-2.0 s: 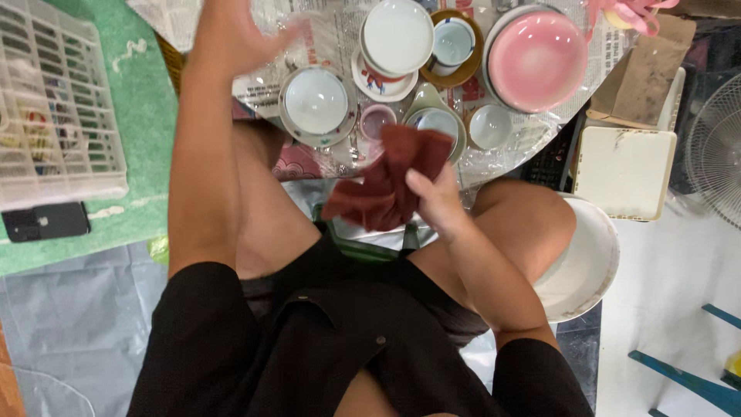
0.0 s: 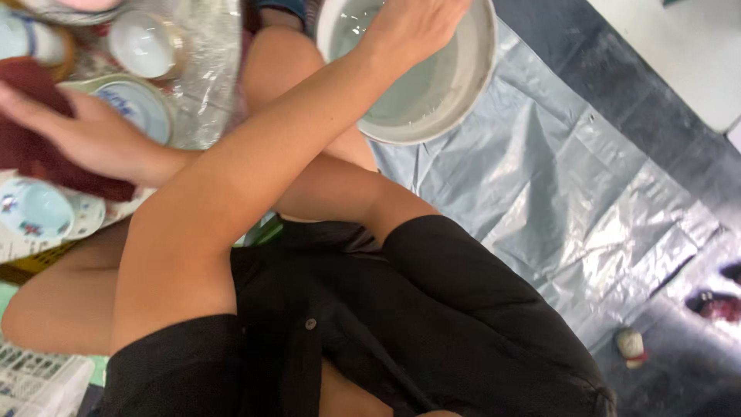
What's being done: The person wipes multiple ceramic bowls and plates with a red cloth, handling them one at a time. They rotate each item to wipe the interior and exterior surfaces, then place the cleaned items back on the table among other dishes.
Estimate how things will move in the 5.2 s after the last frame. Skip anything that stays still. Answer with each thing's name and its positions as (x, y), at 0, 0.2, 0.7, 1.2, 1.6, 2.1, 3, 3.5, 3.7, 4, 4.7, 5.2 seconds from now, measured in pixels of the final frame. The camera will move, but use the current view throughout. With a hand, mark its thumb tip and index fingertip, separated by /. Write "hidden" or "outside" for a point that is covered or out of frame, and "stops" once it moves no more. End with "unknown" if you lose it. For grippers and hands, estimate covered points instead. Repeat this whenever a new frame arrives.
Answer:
red cloth: (46, 137) (84, 150) (6, 138) (99, 221) (89, 300) (176, 245) (273, 276) (238, 284) (194, 286) (154, 283) (72, 201) (77, 272)
white bowl with blue rim: hidden hidden (214, 122) (99, 230) (43, 283) (99, 279) (231, 272) (189, 288) (158, 274) (155, 260) (151, 234) (133, 228)
left hand: (432, 23)/outside (452, 51)/(471, 20) (253, 172)/(164, 39) (67, 231)/(45, 189) (74, 276)/(2, 236) (282, 208)/(273, 120) (208, 300)/(277, 163) (182, 333)/(238, 197) (150, 329)/(185, 198) (114, 305)/(151, 207) (90, 253)/(154, 182) (83, 242)/(138, 190)
right hand: (21, 47)/(8, 65) (77, 9)/(57, 26) (137, 31)/(102, 44) (160, 277)/(75, 274) (104, 305)/(83, 312) (225, 262)/(169, 246) (293, 272)/(269, 246) (247, 274)/(213, 255) (212, 288)/(178, 282) (189, 283)/(111, 280) (47, 215)/(1, 159) (92, 316)/(57, 270)

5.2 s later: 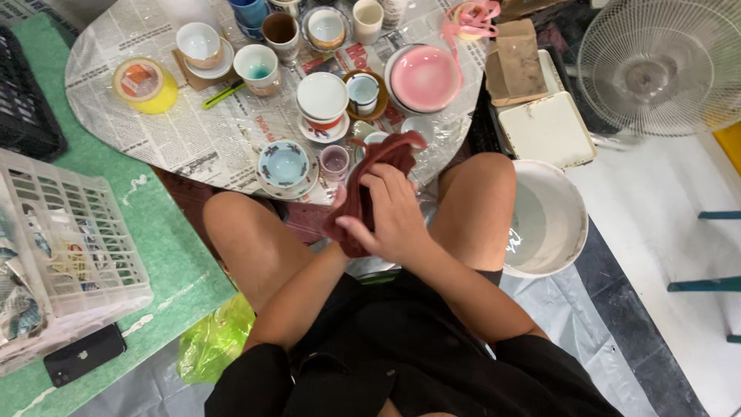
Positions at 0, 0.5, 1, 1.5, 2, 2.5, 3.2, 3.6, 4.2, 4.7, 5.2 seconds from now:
red cloth: (370, 185) (347, 167) (354, 175) (357, 161) (376, 160) (380, 159) (377, 161) (384, 123) (417, 91) (411, 111) (402, 94)
white bowl with blue rim: (358, 188) (327, 182) (340, 172) (341, 174) (364, 169) (356, 166) (348, 169) (362, 152) (252, 56) hidden hidden
left hand: (338, 175)/(392, 168) (294, 174)/(333, 158) (310, 171)/(361, 148) (309, 174)/(347, 150) (347, 179)/(370, 143) (349, 188)/(358, 130) (323, 177)/(363, 134) (343, 153)/(356, 159) (236, 58)/(235, 64) unknown
right hand: (340, 220)/(361, 176) (354, 217)/(343, 204) (361, 223)/(347, 205) (364, 197)/(357, 189) (377, 186)/(387, 192) (376, 188)/(381, 190) (370, 193)/(373, 197) (387, 162)/(385, 159) (418, 77)/(407, 81) (441, 84)/(424, 87) (439, 73)/(404, 69)

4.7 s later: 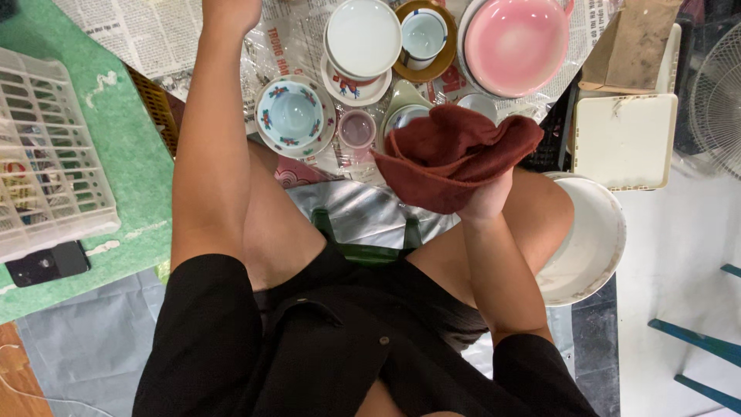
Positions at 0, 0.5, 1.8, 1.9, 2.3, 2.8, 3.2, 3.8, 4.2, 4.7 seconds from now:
red cloth: (454, 156) (450, 145) (498, 345) (496, 347) (537, 340) outside (350, 182) (368, 192) stops
light blue floral bowl: (289, 114) (289, 114) hidden hidden hidden (508, 222) (360, 131) (379, 149) (358, 153) (372, 133)
right hand: (508, 142)/(483, 131) (511, 142)/(467, 110) (547, 331)/(530, 303) (543, 339)/(526, 312) (582, 363)/(568, 332) outside (367, 228)/(340, 191) (371, 226)/(371, 206) (368, 225)/(363, 197) (368, 213)/(371, 210)

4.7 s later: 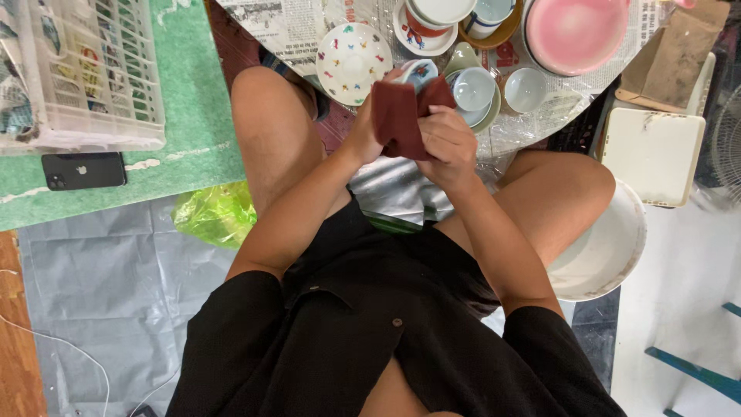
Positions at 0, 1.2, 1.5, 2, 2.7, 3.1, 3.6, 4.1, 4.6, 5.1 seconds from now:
red cloth: (405, 118) (423, 102) (428, 124) (411, 111) (414, 118) (431, 108) (438, 160) (411, 122) (415, 116) (447, 135)
light blue floral bowl: (415, 79) (403, 90) (412, 95) (389, 97) (401, 105) (416, 95) (420, 133) (393, 100) (397, 92) (432, 112)
left hand: (402, 101)/(411, 75) (381, 132)/(394, 73) (368, 115)/(399, 75) (357, 99)/(415, 79) (360, 112)/(407, 77) (387, 119)/(404, 77) (415, 130)/(417, 130) (370, 94)/(403, 99) (367, 81)/(423, 81) (440, 157)/(434, 143)
right hand: (405, 141)/(410, 135) (404, 148)/(399, 127) (416, 130)/(417, 120) (410, 150)/(391, 116) (386, 142)/(406, 96) (413, 154)/(420, 131) (424, 135)/(440, 134) (388, 146)/(394, 117) (410, 168)/(443, 108) (464, 100)/(447, 80)

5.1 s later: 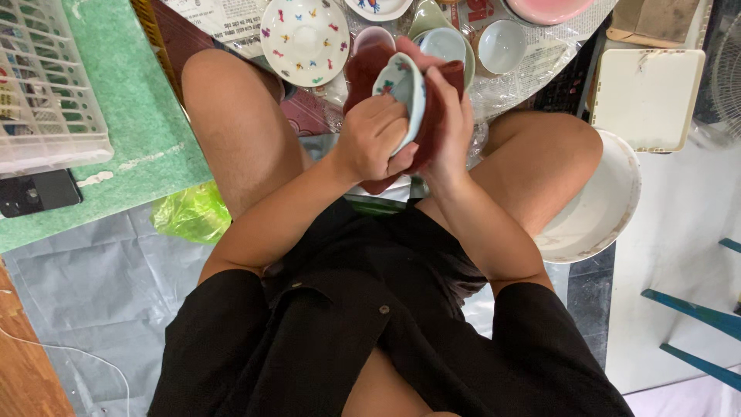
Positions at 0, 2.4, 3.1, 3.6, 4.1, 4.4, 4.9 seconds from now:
red cloth: (423, 116) (437, 74) (494, 175) (472, 277) (487, 291) (489, 263) (410, 119)
light blue floral bowl: (398, 100) hidden hidden outside outside outside hidden
white plate with colorful butterflies: (304, 38) (304, 38) (307, 22) (502, 136) (709, 256) (601, 169) (462, 91)
left hand: (417, 143)/(409, 126) outside (261, 5)/(254, 1) unknown
right hand: (438, 75)/(418, 51) (505, 36)/(452, 26) (570, 146)/(549, 134) (515, 246)/(497, 265) (546, 271)/(519, 278) (560, 253)/(527, 228) (408, 154)/(465, 76)

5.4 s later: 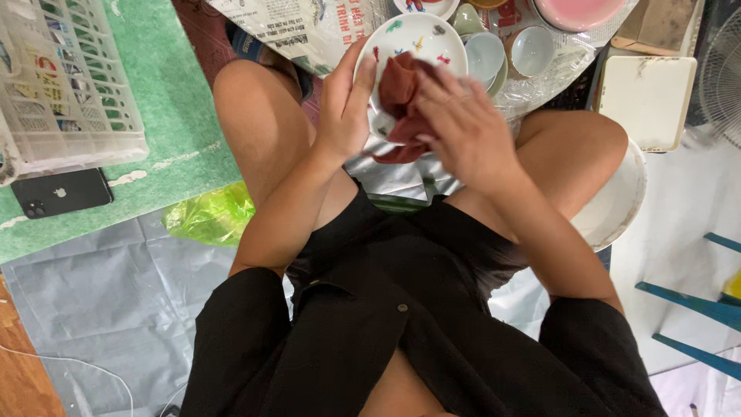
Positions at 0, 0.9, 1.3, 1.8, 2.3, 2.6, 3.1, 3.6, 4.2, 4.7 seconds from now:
red cloth: (403, 104) (477, 90) (359, 134) (376, 78) (363, 132) (396, 106) (355, 103) (445, 100) (408, 77) (432, 86)
white plate with colorful butterflies: (411, 72) (431, 77) (397, 82) (362, 126) (389, 81) (368, 141) (325, 75) (411, 74) (458, 92) (436, 86)
left hand: (371, 67)/(378, 41) (383, 55)/(405, 35) (389, 73)/(409, 59) (373, 69)/(400, 69) (369, 74)/(402, 64) (395, 82)/(416, 60) (357, 60)/(383, 34) (373, 68)/(394, 45) (392, 92)/(413, 54) (394, 82)/(419, 46)
right hand: (423, 131)/(422, 90) (494, 121)/(515, 84) (372, 174)/(385, 136) (407, 111)/(423, 59) (365, 174)/(373, 121) (426, 93)/(435, 28) (342, 182)/(348, 141) (468, 105)/(491, 68) (401, 118)/(434, 56) (441, 122)/(464, 67)

